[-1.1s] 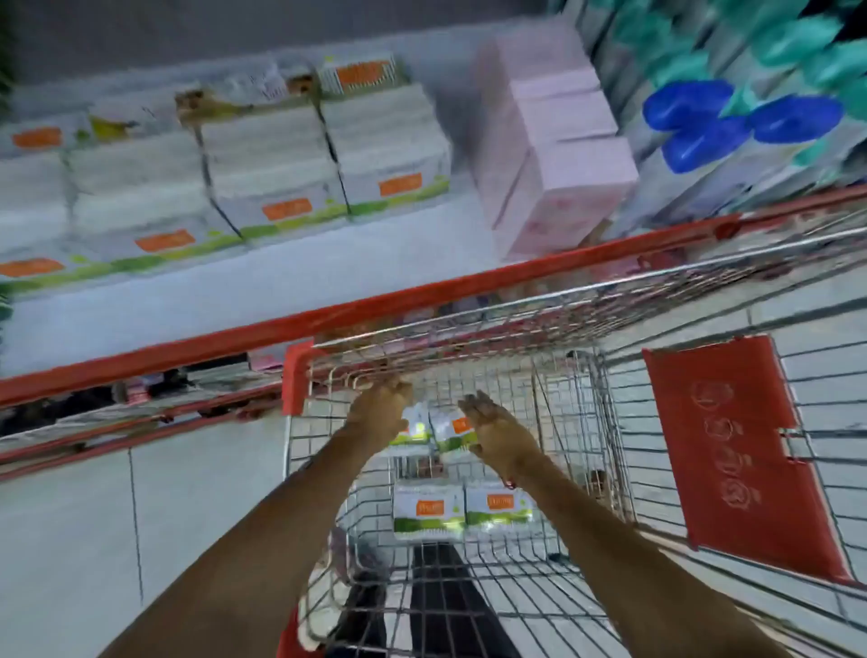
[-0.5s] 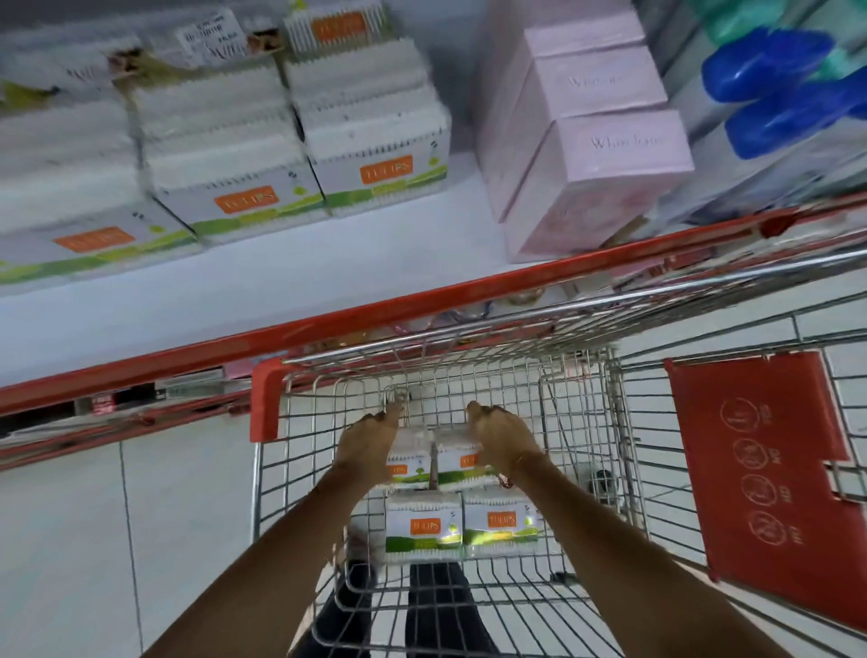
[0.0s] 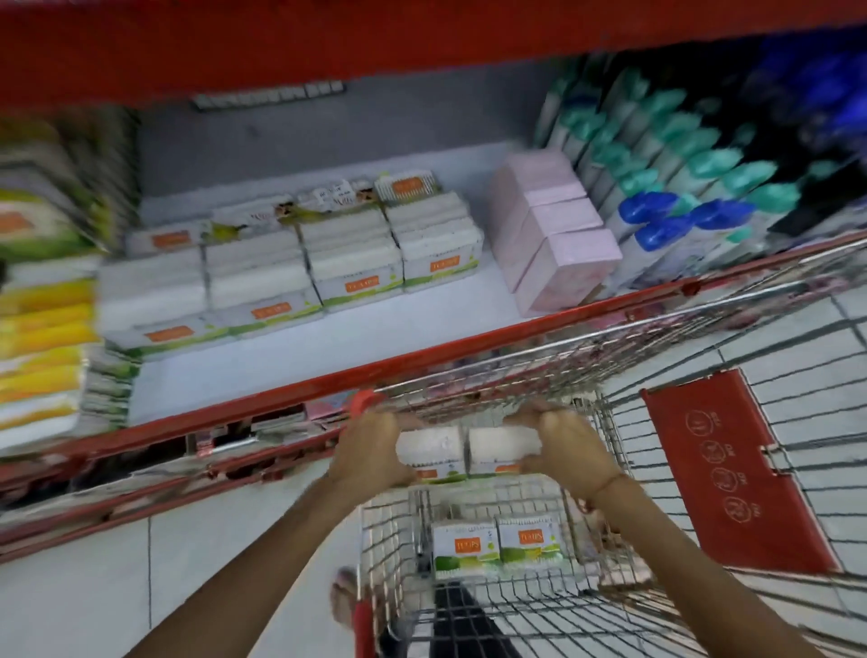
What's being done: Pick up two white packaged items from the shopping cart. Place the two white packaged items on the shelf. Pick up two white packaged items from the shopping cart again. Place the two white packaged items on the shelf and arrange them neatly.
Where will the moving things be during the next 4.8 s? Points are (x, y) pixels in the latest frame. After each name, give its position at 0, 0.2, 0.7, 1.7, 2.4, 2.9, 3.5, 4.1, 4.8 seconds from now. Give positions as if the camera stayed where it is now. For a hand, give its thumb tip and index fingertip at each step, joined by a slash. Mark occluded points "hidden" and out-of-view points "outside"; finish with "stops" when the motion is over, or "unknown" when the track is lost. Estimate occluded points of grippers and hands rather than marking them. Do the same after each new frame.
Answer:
white Tulips cotton bud pack: (431, 454) (382, 416) (181, 353) (147, 389) stops
white Tulips cotton bud pack: (503, 449) (472, 412) (278, 339) (268, 359) stops
white Tulips cotton bud pack: (466, 547) (466, 547) (466, 547) (466, 547) (468, 548) (467, 545) (425, 395) (389, 327) (366, 332)
white Tulips cotton bud pack: (530, 539) (530, 539) (530, 539) (530, 539) (522, 545) (523, 537) (520, 376) (458, 309) (458, 311)
left hand: (423, 480)/(423, 425) (371, 442)/(384, 385) (175, 380)/(165, 318) (322, 404)/(325, 381) (462, 538)/(456, 505) (459, 548)/(460, 509) (418, 422)/(421, 360) (369, 349)/(372, 287) (153, 397)/(186, 410)
right hand: (513, 464)/(509, 415) (486, 435)/(480, 379) (295, 357)/(285, 296) (374, 397)/(366, 375) (527, 538)/(524, 507) (533, 543)/(524, 503) (527, 400)/(521, 344) (474, 321)/(457, 279) (301, 378)/(304, 379)

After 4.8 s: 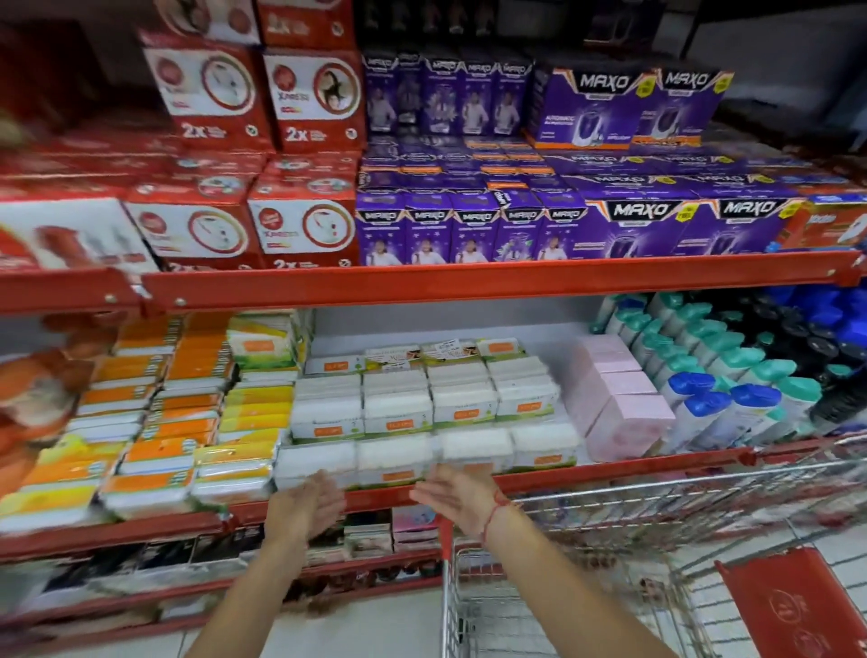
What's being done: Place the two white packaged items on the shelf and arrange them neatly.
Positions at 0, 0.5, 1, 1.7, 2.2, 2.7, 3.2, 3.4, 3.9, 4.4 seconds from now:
white Tulips cotton bud pack: (316, 464) (321, 447) (323, 441) stops
white Tulips cotton bud pack: (396, 460) (401, 444) (403, 437) stops
white Tulips cotton bud pack: (474, 449) (474, 449) (474, 449) (478, 442) (473, 424) stops
white Tulips cotton bud pack: (545, 444) (545, 444) (545, 444) (547, 437) (540, 416) stops
left hand: (328, 472)/(337, 489) (326, 440)/(319, 455) (340, 437)/(345, 461) (478, 436)/(473, 450) (471, 412)/(463, 431) (392, 409)/(379, 391) (359, 459)/(336, 376) (357, 472)/(334, 394) (432, 449)/(403, 362) (492, 435)/(465, 368)
right hand: (427, 476)/(423, 479) (397, 443)/(407, 443) (397, 436)/(405, 449) (545, 437)/(538, 446) (536, 415)/(534, 423) (445, 390)/(449, 389) (385, 463)/(384, 373) (382, 458)/(382, 373) (440, 446)/(445, 360) (517, 438)/(517, 357)

